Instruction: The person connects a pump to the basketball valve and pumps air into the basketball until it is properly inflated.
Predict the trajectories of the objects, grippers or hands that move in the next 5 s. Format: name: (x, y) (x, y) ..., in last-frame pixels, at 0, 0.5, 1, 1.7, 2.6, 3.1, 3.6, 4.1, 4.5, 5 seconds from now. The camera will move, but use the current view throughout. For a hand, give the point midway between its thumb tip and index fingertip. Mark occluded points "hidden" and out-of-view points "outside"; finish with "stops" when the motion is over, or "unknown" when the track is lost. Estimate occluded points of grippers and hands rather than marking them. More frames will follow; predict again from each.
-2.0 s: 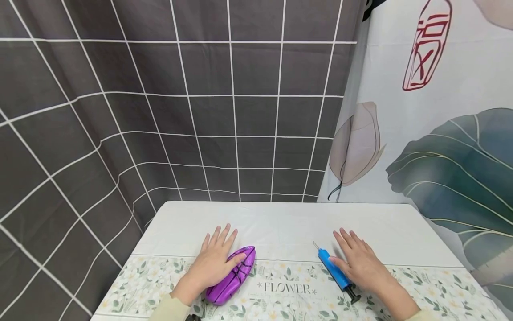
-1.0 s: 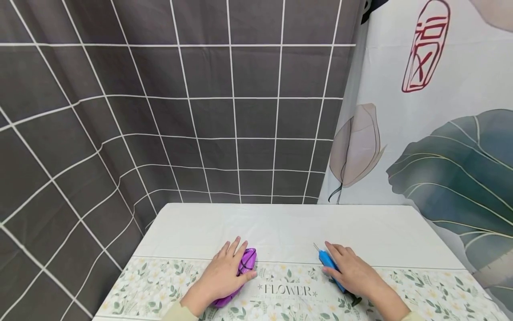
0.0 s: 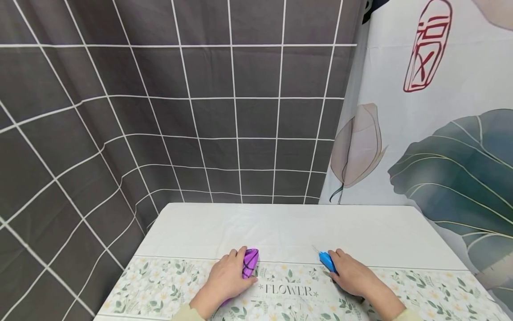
purple mini basketball: (240, 273) (242, 269) (246, 272) (254, 265) (258, 278) (255, 288) (252, 290) (250, 295) stops
blue hand pump with black plunger: (337, 273) (339, 268) (335, 260) (328, 265) (320, 270) (318, 269) (319, 268) (316, 269) (310, 265) (308, 266)
left hand: (254, 265) (248, 260) (260, 256) (265, 263) (269, 267) (273, 263) (269, 268) (270, 272) stops
right hand: (333, 265) (333, 260) (329, 254) (321, 260) (312, 268) (309, 268) (310, 268) (307, 271) (303, 267) (299, 266)

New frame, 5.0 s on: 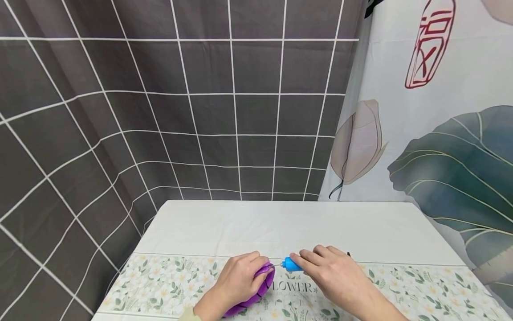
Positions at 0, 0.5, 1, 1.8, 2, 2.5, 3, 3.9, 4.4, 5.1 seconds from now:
purple mini basketball: (251, 292) (249, 288) (250, 288) (249, 288) (248, 288) (241, 270) (223, 265) (228, 264) stops
blue hand pump with black plunger: (309, 264) (306, 263) (303, 265) (301, 266) (300, 267) (293, 262) (283, 255) stops
left hand: (272, 270) (270, 265) (272, 266) (272, 270) (272, 270) (263, 261) (253, 254) (297, 260) (298, 258) (294, 259)
right hand: (300, 263) (298, 263) (297, 266) (294, 266) (293, 266) (289, 262) (308, 256) (311, 255) stops

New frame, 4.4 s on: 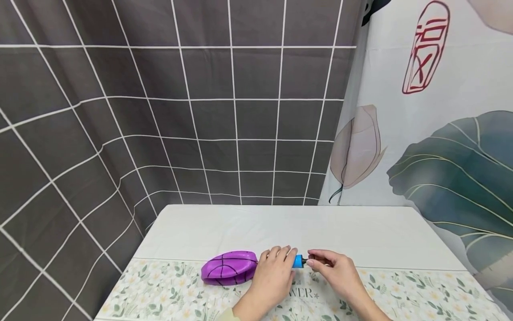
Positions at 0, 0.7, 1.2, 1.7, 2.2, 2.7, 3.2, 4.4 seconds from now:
left hand: (299, 262) (294, 264) (290, 261) (291, 262) (294, 263) (289, 262) stops
right hand: (311, 257) (314, 257) (344, 250) (334, 251) (309, 255) (334, 253) (341, 251) (339, 252)

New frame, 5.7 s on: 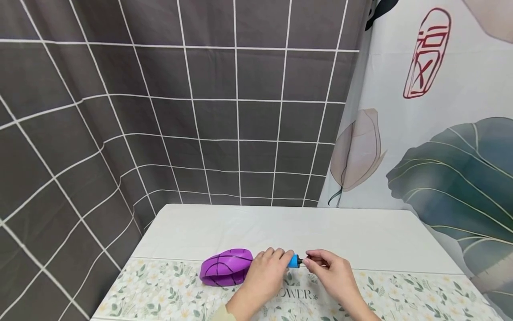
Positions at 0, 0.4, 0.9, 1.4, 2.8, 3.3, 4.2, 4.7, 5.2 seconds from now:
right hand: (308, 258) (331, 256) (344, 254) (316, 259) (319, 261) (312, 262) (322, 261) (310, 264) (343, 261)

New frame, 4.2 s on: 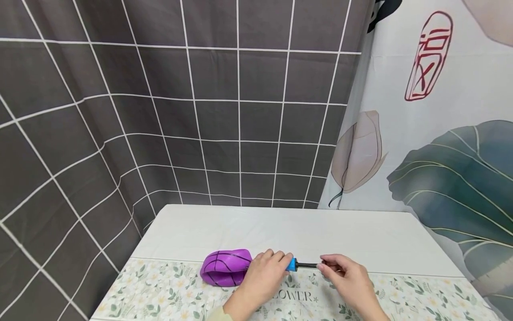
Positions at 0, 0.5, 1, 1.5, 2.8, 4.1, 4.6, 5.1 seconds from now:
right hand: (323, 263) (311, 266) (344, 263) (321, 266) (336, 265) (342, 266) (309, 268) (325, 268)

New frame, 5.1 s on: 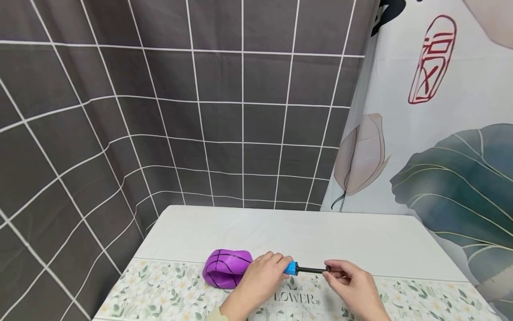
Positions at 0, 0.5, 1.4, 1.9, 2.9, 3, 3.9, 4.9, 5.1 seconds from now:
right hand: (328, 270) (344, 269) (327, 270) (339, 269) (328, 270) (335, 270) (316, 270) (343, 273) (344, 273)

